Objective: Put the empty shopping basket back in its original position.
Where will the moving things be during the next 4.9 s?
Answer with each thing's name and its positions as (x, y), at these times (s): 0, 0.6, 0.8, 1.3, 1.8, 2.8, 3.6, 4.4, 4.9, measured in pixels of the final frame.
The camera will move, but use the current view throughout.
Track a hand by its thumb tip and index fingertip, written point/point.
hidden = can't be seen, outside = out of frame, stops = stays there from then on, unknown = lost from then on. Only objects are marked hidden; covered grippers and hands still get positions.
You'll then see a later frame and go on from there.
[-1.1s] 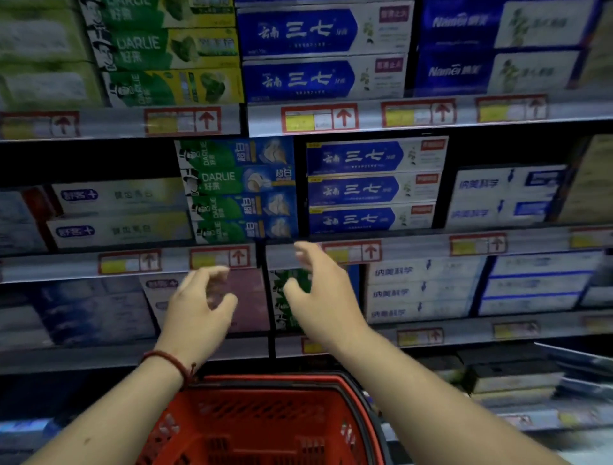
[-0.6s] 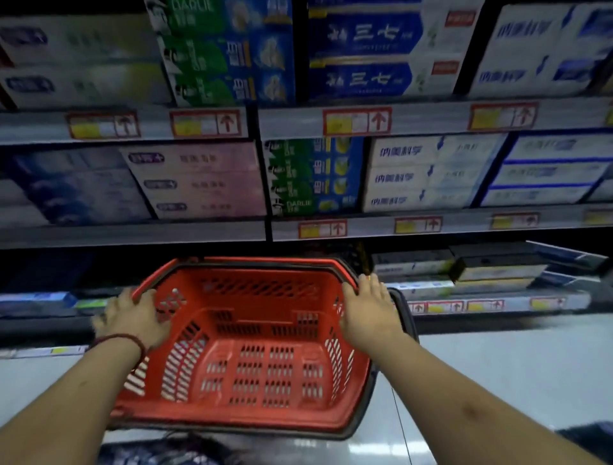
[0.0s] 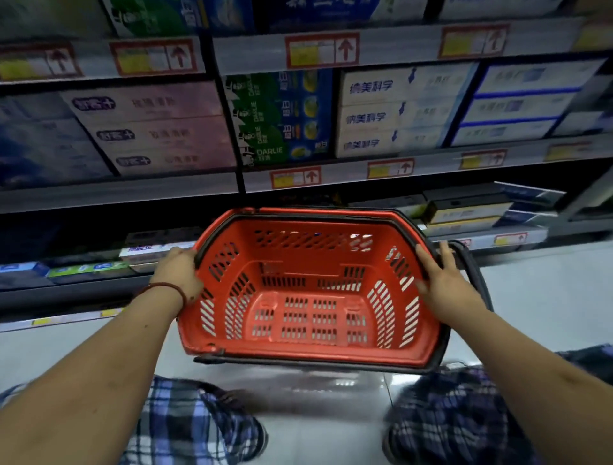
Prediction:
red plastic shopping basket: (311, 290) (387, 300) (439, 306) (568, 328) outside hidden hidden outside outside
left hand: (199, 279)/(194, 266) (279, 265)/(268, 241) (325, 262)/(327, 233) (447, 244)/(443, 230) outside unknown
right hand: (414, 279)/(419, 244) (500, 313)/(510, 277) (571, 347)/(589, 311) outside unknown

